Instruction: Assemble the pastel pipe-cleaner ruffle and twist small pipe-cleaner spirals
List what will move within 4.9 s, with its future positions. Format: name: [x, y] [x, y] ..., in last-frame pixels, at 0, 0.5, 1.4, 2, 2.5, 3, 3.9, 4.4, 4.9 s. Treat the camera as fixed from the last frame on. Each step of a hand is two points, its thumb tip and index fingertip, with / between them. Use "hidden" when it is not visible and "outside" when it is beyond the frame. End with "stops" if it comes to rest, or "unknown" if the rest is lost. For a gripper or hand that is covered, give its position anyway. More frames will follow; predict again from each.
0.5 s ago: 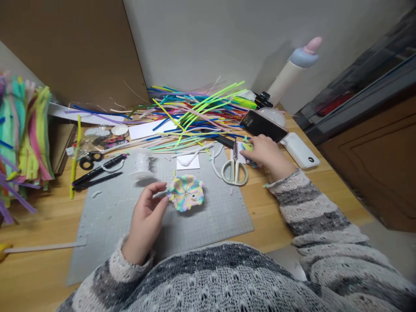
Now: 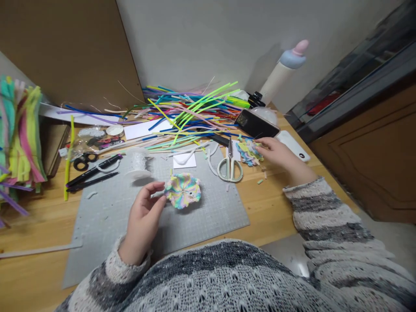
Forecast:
pastel pipe-cleaner ruffle: [183, 191] [183, 191] [184, 191] [184, 192] [184, 192] [184, 191] [174, 183] stops
blue pipe-cleaner panel: hidden hidden hidden [258, 145] [276, 134] [290, 163] [285, 163] stops
pink pipe-cleaner panel: hidden hidden hidden [256, 153] [268, 143] [288, 169] [283, 169] stops
yellow pipe-cleaner panel: hidden hidden hidden hidden [260, 145] [286, 176] stops
beige pipe-cleaner snippets: [264, 174] [264, 174] [264, 174] [264, 174] [264, 174] [264, 174] [232, 190] [202, 220] [202, 219]
left hand: [168, 193]/[163, 185] [165, 191]/[161, 183] [176, 197]/[177, 185] [176, 197]/[177, 184] [176, 197]/[177, 184] [177, 198]/[177, 185] [169, 191]/[164, 179] [170, 194]/[166, 180] [197, 221]/[199, 218]
right hand: [257, 147]/[254, 143] [256, 135]/[252, 135] [259, 136]/[256, 135] [253, 137]/[254, 142] [276, 127]/[276, 127] [283, 153]/[283, 154] [233, 192]/[234, 193] [222, 186]/[219, 187] [211, 222]/[214, 219]

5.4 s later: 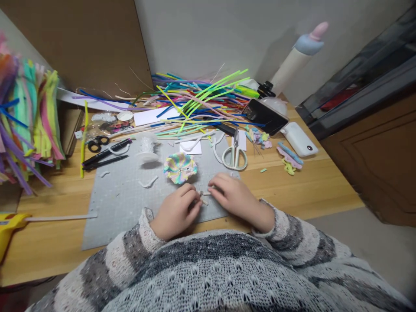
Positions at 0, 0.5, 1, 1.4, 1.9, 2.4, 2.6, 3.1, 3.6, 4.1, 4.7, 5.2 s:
lilac pipe-cleaner snippets: hidden [257, 137] [256, 133] [232, 170] [207, 190] stops
blue pipe-cleaner snippets: hidden hidden hidden hidden hidden hidden [255, 141] [221, 177] [212, 185] stops
left hand: [200, 203]/[200, 203] [194, 201]/[200, 198] [194, 200]/[200, 197] [198, 201]/[200, 192] [203, 208]/[203, 192] [201, 202]/[200, 187] stops
right hand: [212, 187]/[211, 188] [262, 139]/[259, 132] [257, 135]/[257, 132] [234, 168]/[234, 166] [218, 181]/[213, 175] [261, 143]/[258, 139] [256, 144]/[253, 141] [225, 177]/[222, 177] [262, 139]/[253, 136] [252, 143]/[251, 139] [258, 143]/[258, 141] [214, 192]/[208, 191]

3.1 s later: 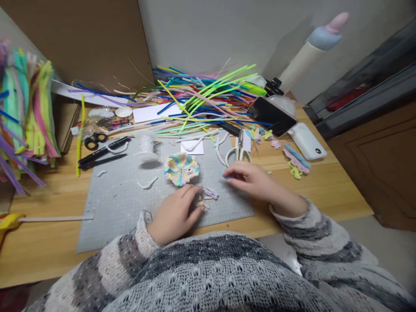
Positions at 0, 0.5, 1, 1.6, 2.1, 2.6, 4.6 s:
blue pipe-cleaner panel: [297, 155] [297, 155] [297, 155] [297, 155] [297, 155] [297, 155] [318, 143]
blue pipe-cleaner snippets: [224, 179] [214, 187] [214, 187] [214, 187] [213, 187] [212, 188] [214, 184]
left hand: [202, 207]/[204, 190] [202, 206]/[203, 190] [201, 206]/[202, 190] [201, 206]/[202, 190] [202, 209]/[202, 188] [207, 218]/[213, 193] [205, 209]/[204, 186]
right hand: [228, 180]/[225, 179] [268, 139]/[259, 136] [257, 143]/[256, 139] [264, 144]/[263, 142] [216, 196]/[210, 195] [219, 192]/[212, 187] [305, 151]/[304, 147]

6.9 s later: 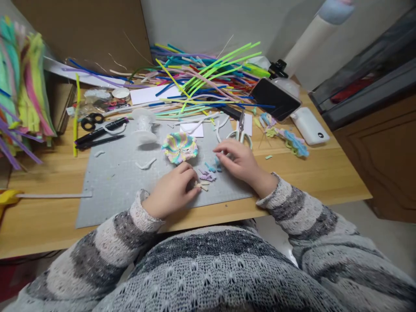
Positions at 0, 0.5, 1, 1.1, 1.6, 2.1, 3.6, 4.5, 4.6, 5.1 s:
white-handled scissors: [240, 133] [240, 133] [240, 133] [240, 133] [240, 133] [242, 128] [247, 160] stops
slim black tool: [232, 113] [232, 113] [232, 113] [232, 113] [232, 113] [232, 113] [232, 113] [230, 64] [228, 60] [225, 95]
left hand: [200, 188]/[197, 183] [202, 189]/[203, 177] [182, 164]/[185, 162] [172, 157]/[176, 155] [167, 153]/[170, 152] [170, 156]/[174, 156] [177, 160]/[178, 162] [178, 162]/[179, 164] stops
right hand: [219, 156]/[215, 155] [226, 149]/[223, 149] [219, 167]/[212, 170] [219, 166]/[212, 168] [218, 166]/[214, 167] [228, 150]/[223, 148] [300, 97]/[295, 90] [243, 62]/[236, 60] [243, 58]/[236, 58] [226, 98]/[219, 91]

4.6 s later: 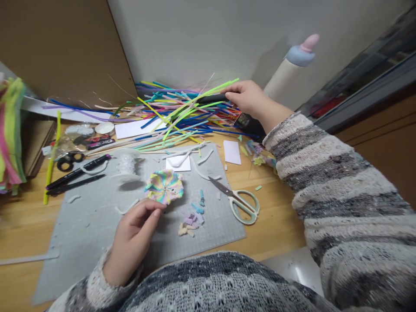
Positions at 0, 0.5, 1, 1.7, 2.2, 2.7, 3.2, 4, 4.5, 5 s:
blue pipe-cleaner panel: [283, 172] [283, 172] [283, 172] [283, 172] [283, 172] [283, 172] [296, 166] [314, 171] [309, 165] [304, 167]
slim black tool: [211, 99] [211, 129] [213, 135] stops
left hand: [161, 210]/[164, 210] [162, 210]/[165, 210] [163, 212]/[166, 210] [165, 212]/[168, 210] [165, 213]/[168, 211] [165, 214]/[169, 213] [168, 217]/[172, 215] [171, 221]/[175, 220] [172, 221]/[177, 221] [173, 222]/[178, 222]
right hand: [225, 97]/[218, 95] [212, 131]/[205, 124] [261, 122]/[261, 122] [267, 125]/[266, 124] [283, 97]/[279, 99] [321, 132]/[307, 124] [287, 174]/[286, 171] [303, 167]/[288, 162] [295, 168]/[291, 163] [301, 162]/[286, 155]

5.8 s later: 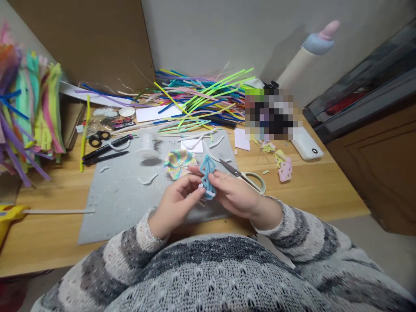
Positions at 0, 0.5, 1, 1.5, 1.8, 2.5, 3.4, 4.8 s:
blue pipe-cleaner panel: [207, 176] [234, 152] [265, 143] [268, 160] stops
small pale pipe-cleaner piece: [201, 185] [192, 181] [190, 184] [187, 186] [193, 187] [194, 186] [202, 171] [198, 171]
left hand: [206, 189]/[205, 185] [195, 183]/[198, 178] [189, 186]/[192, 182] [191, 191]/[186, 185] [195, 193]/[189, 187] [194, 188]/[192, 189] [194, 190]/[191, 190] [187, 184]/[190, 185]
right hand: [207, 175]/[195, 174] [229, 156]/[232, 141] [263, 153]/[264, 141] [194, 189]/[193, 181] [194, 192]/[191, 186] [197, 186]/[196, 186] [201, 173]/[200, 169] [196, 174]/[199, 173]

